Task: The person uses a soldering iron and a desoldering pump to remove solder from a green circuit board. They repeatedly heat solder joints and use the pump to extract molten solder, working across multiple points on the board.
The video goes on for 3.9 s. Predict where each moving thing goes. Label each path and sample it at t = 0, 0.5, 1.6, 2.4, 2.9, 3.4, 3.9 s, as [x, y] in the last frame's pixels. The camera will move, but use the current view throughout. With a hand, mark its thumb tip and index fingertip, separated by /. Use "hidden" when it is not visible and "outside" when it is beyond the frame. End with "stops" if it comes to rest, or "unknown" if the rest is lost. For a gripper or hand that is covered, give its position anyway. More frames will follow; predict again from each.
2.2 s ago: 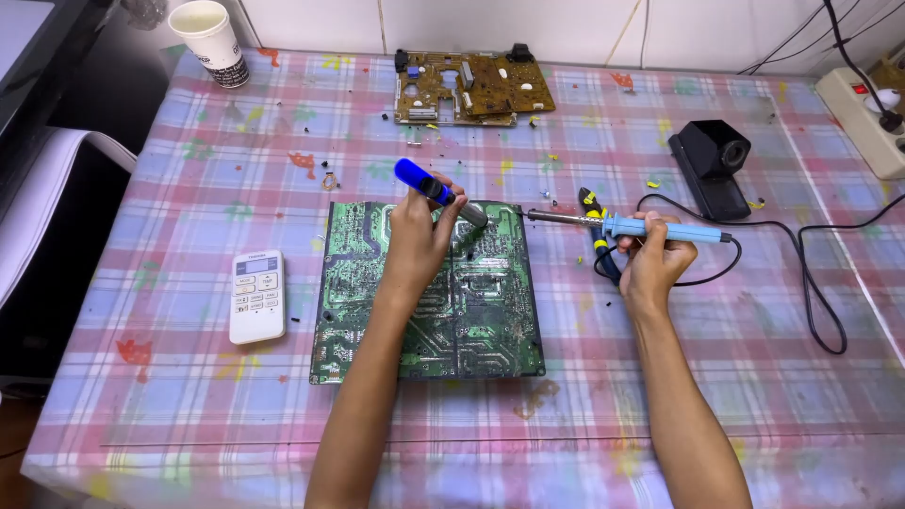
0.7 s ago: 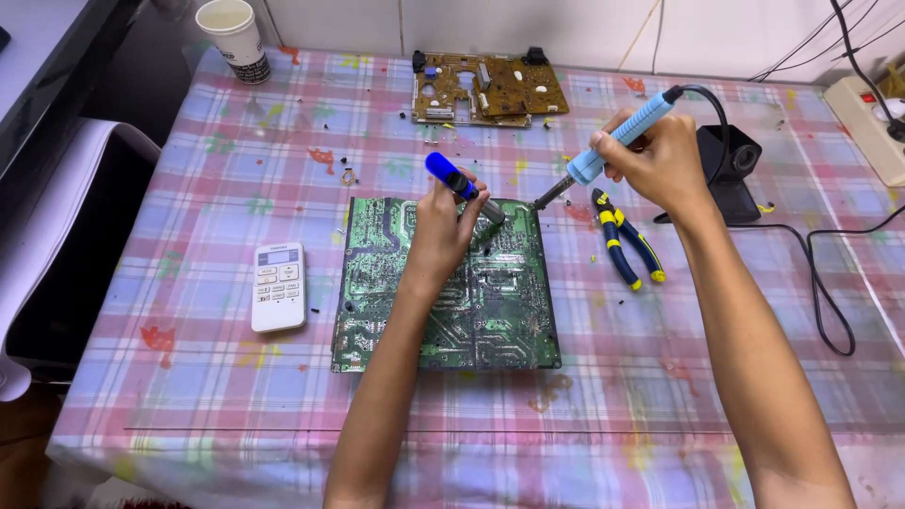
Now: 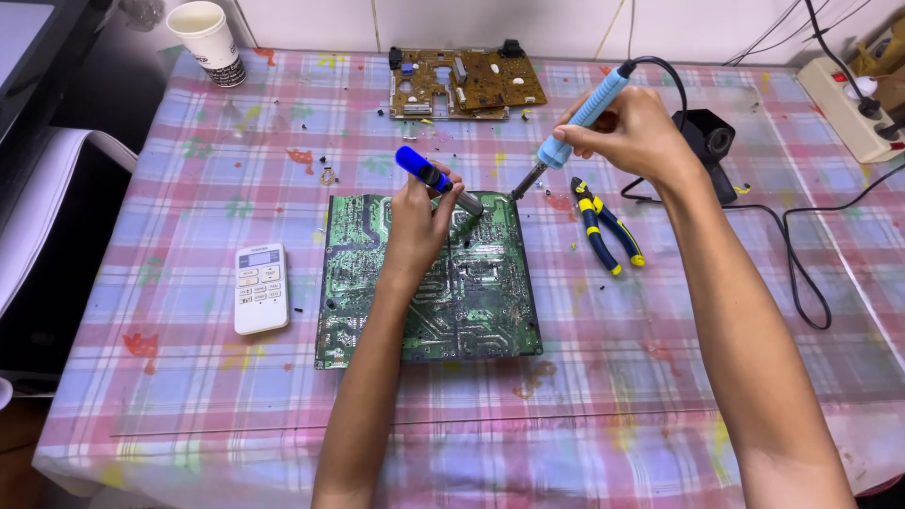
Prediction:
light blue soldering iron: [568, 133] [593, 150] [668, 193] [621, 213] [626, 216] [619, 215] [613, 184]
blue and silver desoldering pump: [440, 181] [463, 166] [516, 152] [425, 183] stops
left hand: [460, 189]/[450, 176] [483, 173]/[471, 151] [528, 173]/[528, 145] [445, 189]/[429, 171] stops
right hand: [555, 135]/[558, 135] [587, 141]/[587, 141] [690, 182]/[683, 185] [638, 197]/[631, 203] [647, 201]/[639, 208] [638, 199]/[630, 205] [628, 164]/[625, 174]

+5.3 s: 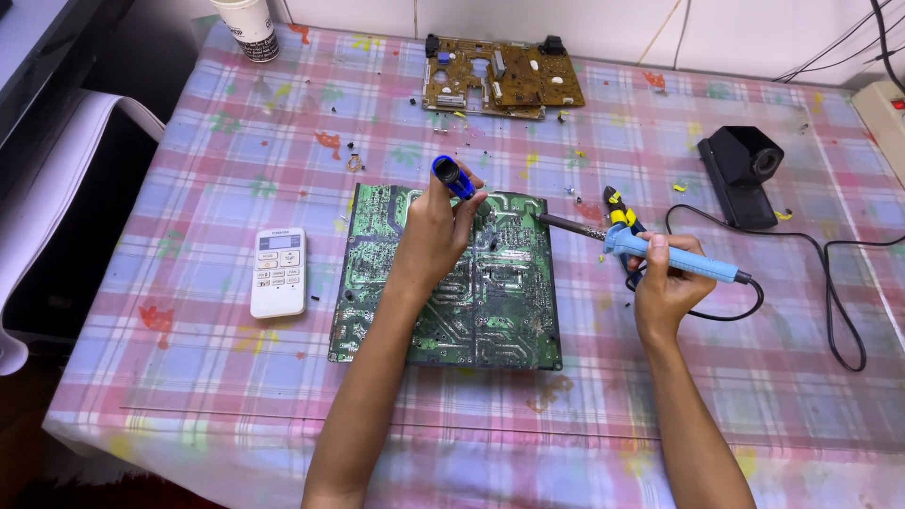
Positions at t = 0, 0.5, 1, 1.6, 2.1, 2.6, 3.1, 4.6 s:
light blue soldering iron: [639, 247] [620, 182] [618, 163] [598, 157] [592, 151] [601, 149] [600, 140] [645, 242]
blue and silver desoldering pump: [461, 185] [461, 183] [457, 182] [391, 189] [392, 221] [392, 217] [384, 208] [485, 167]
left hand: [481, 196]/[466, 178] [479, 194]/[465, 178] [478, 191]/[464, 173] [402, 176]/[391, 164] [385, 219]/[402, 206] [365, 201]/[375, 191] [380, 203]/[342, 210] [494, 170]/[479, 151]
right hand: [660, 231]/[647, 239] [613, 168]/[619, 176] [605, 161]/[607, 164] [587, 161]/[586, 156] [581, 157]/[578, 149] [588, 154]/[583, 146] [585, 139]/[588, 140] [666, 227]/[654, 234]

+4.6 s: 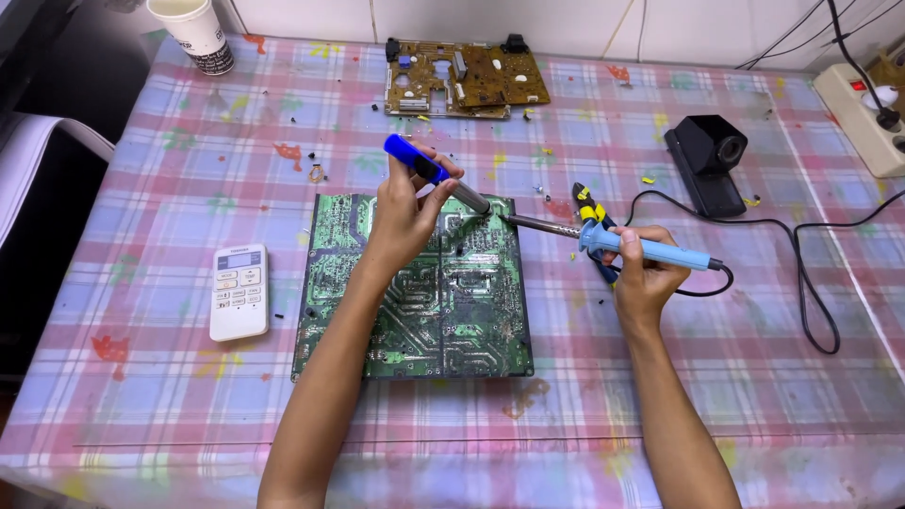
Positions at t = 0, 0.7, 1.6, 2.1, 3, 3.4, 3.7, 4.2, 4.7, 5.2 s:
light blue soldering iron: [609, 242] [604, 245] [602, 250] [596, 255] [606, 250] [605, 241] [601, 197] [566, 160] [557, 157] [570, 157]
right hand: [629, 225]/[618, 233] [620, 228]/[610, 236] [623, 238]/[615, 245] [606, 239]/[602, 246] [624, 235]/[616, 240] [623, 224]/[615, 232] [604, 175]/[604, 186] [550, 156]/[556, 160] [543, 153]/[546, 158] [555, 154]/[558, 154]

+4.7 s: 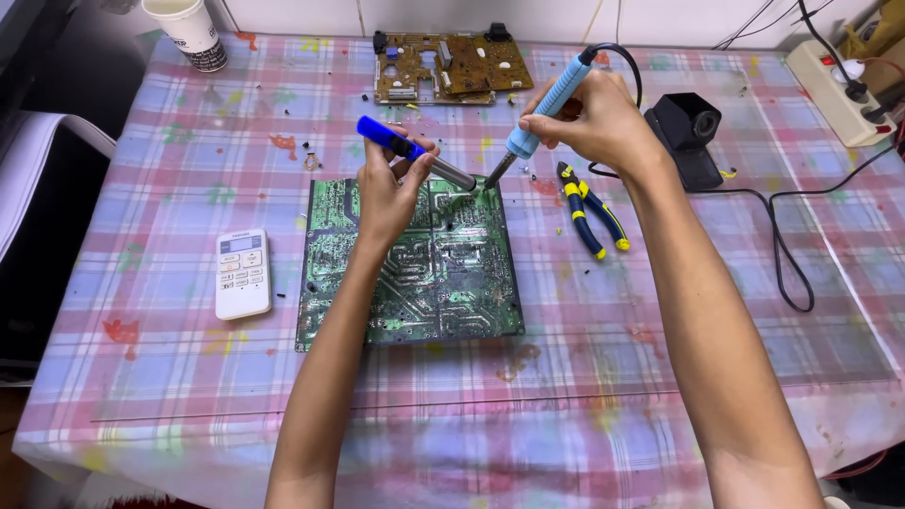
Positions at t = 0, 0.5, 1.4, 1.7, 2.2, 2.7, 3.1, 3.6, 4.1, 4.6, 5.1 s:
light blue soldering iron: [534, 124] [546, 125] [607, 195] [599, 204] [598, 184] [602, 185] [602, 185] [583, 175] [601, 183] stops
blue and silver desoldering pump: [417, 154] [418, 157] [466, 141] [431, 166] [430, 180] [430, 179] [428, 179] [393, 171] [419, 182] stops
left hand: [432, 155]/[410, 136] [431, 159]/[411, 139] [482, 149]/[468, 131] [449, 172]/[434, 155] [450, 186]/[435, 170] [451, 185]/[433, 167] [450, 185]/[435, 168] [418, 177]/[395, 158] [442, 191]/[424, 170] stops
right hand: [521, 121]/[525, 126] [533, 122]/[535, 123] [626, 179]/[618, 184] [617, 188]/[610, 193] [615, 166]/[609, 176] [619, 164]/[611, 176] [619, 164]/[609, 176] [599, 150]/[592, 162] [619, 162]/[611, 175] stops

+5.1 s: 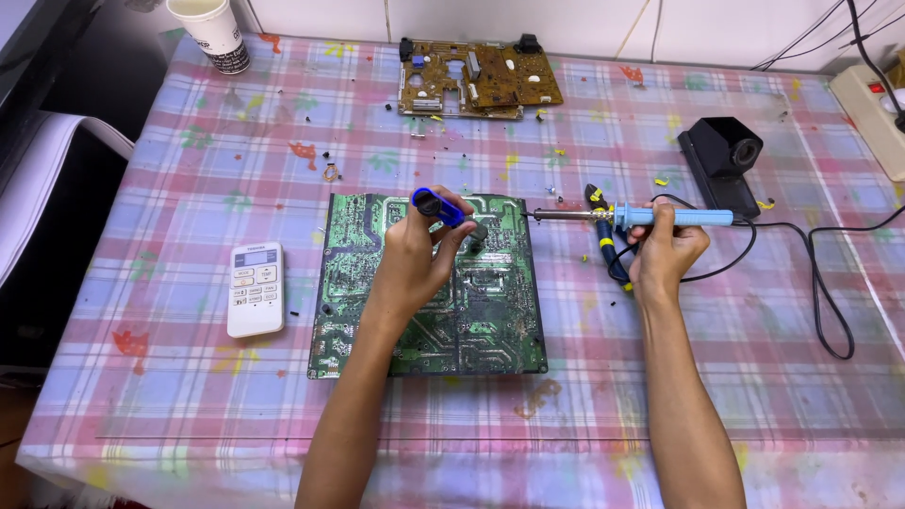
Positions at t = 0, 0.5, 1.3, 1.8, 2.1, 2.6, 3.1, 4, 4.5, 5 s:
light blue soldering iron: [632, 216] [626, 173] [628, 251] [632, 223] [633, 224] [634, 229] [636, 230] [630, 225] [634, 231] [611, 188]
blue and silver desoldering pump: [448, 213] [442, 209] [362, 218] [378, 240] [326, 228] [431, 212] [461, 221] stops
left hand: [470, 226]/[455, 203] [462, 218]/[444, 197] [375, 237]/[397, 224] [387, 240]/[398, 235] [319, 224]/[291, 230] [459, 212]/[442, 191] [488, 227]/[474, 210] stops
right hand: [656, 197]/[644, 207] [634, 147]/[631, 163] [645, 234]/[632, 243] [651, 209]/[641, 215] [652, 212]/[643, 216] [654, 217]/[646, 221] [656, 217]/[648, 222] [651, 211]/[642, 220] [660, 214]/[645, 225] [616, 163]/[621, 182]

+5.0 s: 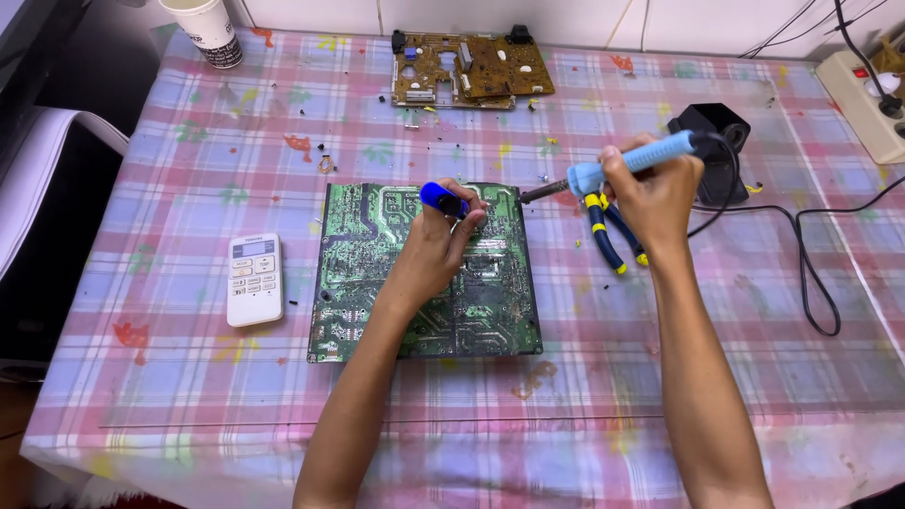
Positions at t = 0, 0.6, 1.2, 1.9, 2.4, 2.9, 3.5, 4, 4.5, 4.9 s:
light blue soldering iron: [602, 171] [595, 152] [586, 143] [583, 136] [601, 205] [588, 145] [616, 205] [624, 205] [633, 206] [686, 197]
blue and silver desoldering pump: [454, 205] [454, 205] [454, 204] [456, 206] [447, 205] [449, 202] [448, 204] [461, 217] [511, 253] [408, 171]
left hand: [480, 212]/[465, 196] [477, 212]/[465, 198] [480, 212]/[464, 196] [482, 213]/[465, 197] [475, 210]/[453, 195] [473, 208]/[456, 195] [470, 210]/[455, 196] [488, 229]/[473, 205] [535, 268]/[527, 249] [438, 174]/[437, 164]
right hand: [606, 147]/[611, 165] [579, 143]/[584, 151] [569, 143]/[572, 142] [574, 135]/[573, 127] [606, 189]/[606, 200] [584, 125]/[588, 138] [627, 183]/[614, 193] [638, 185]/[628, 195] [657, 188]/[645, 197] [716, 191]/[706, 194]

